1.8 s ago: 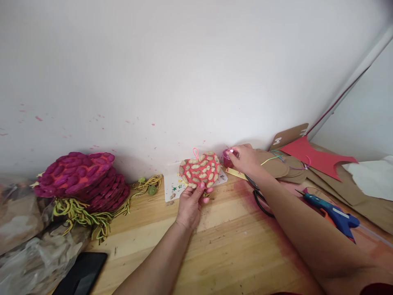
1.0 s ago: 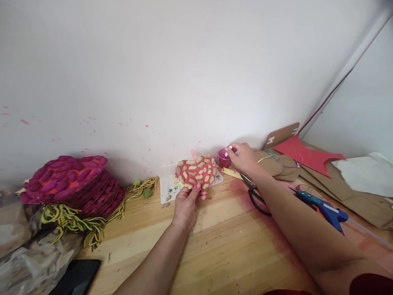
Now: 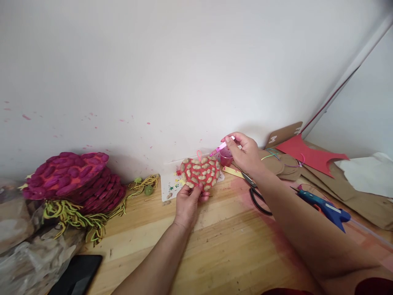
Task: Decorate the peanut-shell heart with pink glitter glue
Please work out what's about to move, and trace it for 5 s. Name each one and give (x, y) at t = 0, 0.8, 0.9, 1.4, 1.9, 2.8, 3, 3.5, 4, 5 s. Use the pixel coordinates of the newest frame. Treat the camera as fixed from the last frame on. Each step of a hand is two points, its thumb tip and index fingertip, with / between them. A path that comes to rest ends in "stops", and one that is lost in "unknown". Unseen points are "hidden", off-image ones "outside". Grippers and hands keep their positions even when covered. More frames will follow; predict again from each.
right hand: (226, 137)/(222, 142) (220, 143)/(218, 147) (221, 142)/(219, 146) (222, 141)/(220, 145) (226, 138)/(222, 143) (224, 139)/(222, 143) (226, 137)/(223, 142) (229, 133)/(227, 139) (228, 136)/(224, 140) (219, 145)/(217, 149)

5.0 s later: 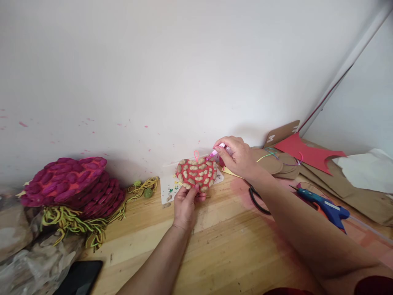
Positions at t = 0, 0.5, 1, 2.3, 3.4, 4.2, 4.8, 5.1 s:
pink and white glue brush: (216, 152) (220, 149) (228, 149) (221, 146) (220, 148) (217, 151) (216, 152) (214, 155)
right hand: (217, 146)/(215, 150) (222, 141)/(220, 145) (227, 147)/(228, 149) (222, 137)/(220, 142) (222, 139)/(220, 144) (217, 144)/(217, 149) (216, 146)/(216, 150) (213, 150)/(213, 154)

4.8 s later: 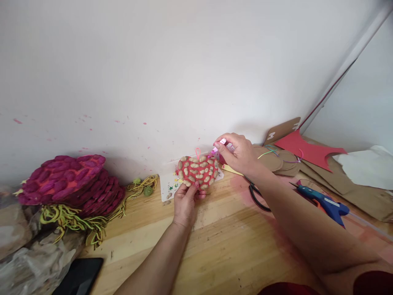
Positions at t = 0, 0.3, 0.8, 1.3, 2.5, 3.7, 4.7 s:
red peanut-shell heart: (198, 172) (197, 173) (198, 173) (198, 174) (197, 173) (192, 176) (190, 176)
right hand: (216, 143)/(216, 147) (213, 148)/(213, 152) (211, 153)/(210, 154) (211, 155)/(210, 156) (214, 151)/(215, 155) (214, 146)/(214, 152) (216, 145)/(216, 149)

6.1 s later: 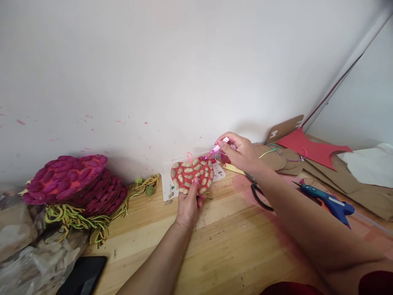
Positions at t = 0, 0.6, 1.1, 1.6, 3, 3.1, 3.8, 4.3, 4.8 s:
pink and white glue brush: (217, 148) (216, 150) (214, 152) (211, 155) (213, 156) (212, 156) (211, 157) (216, 150) (217, 147)
right hand: (219, 141)/(218, 146) (216, 143)/(216, 148) (214, 148)/(214, 152) (209, 155)/(209, 157) (211, 156)/(210, 158) (211, 156)/(209, 157) (209, 156)/(209, 158) (218, 144)/(217, 147) (219, 140)/(219, 144)

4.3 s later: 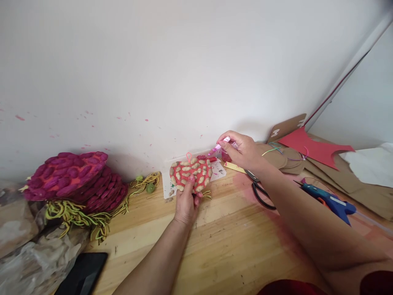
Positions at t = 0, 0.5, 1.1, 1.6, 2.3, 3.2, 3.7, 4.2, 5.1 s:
red peanut-shell heart: (191, 175) (191, 175) (191, 174) (191, 173) (192, 173) (199, 177) stops
pink and white glue brush: (217, 147) (218, 145) (218, 146) (220, 146) (223, 143) (228, 143) stops
left hand: (196, 174)/(194, 184) (196, 174)/(193, 184) (194, 174)/(192, 184) (193, 174)/(192, 186) (193, 174)/(192, 186) (195, 179)/(192, 195) stops
right hand: (219, 142)/(218, 145) (220, 138)/(220, 142) (219, 139)/(219, 144) (221, 137)/(220, 143) (225, 134)/(223, 140) (235, 129)/(230, 139) stops

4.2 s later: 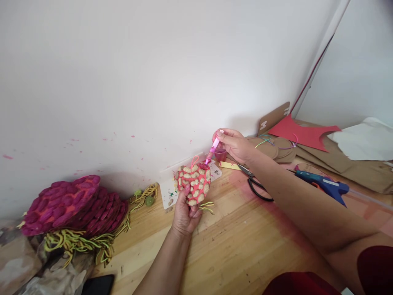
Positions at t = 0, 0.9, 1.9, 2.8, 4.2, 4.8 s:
left hand: (190, 184)/(189, 200) (190, 184)/(189, 199) (198, 186)/(198, 194) (199, 183)/(198, 181) (199, 184)/(192, 180) (200, 183)/(194, 178)

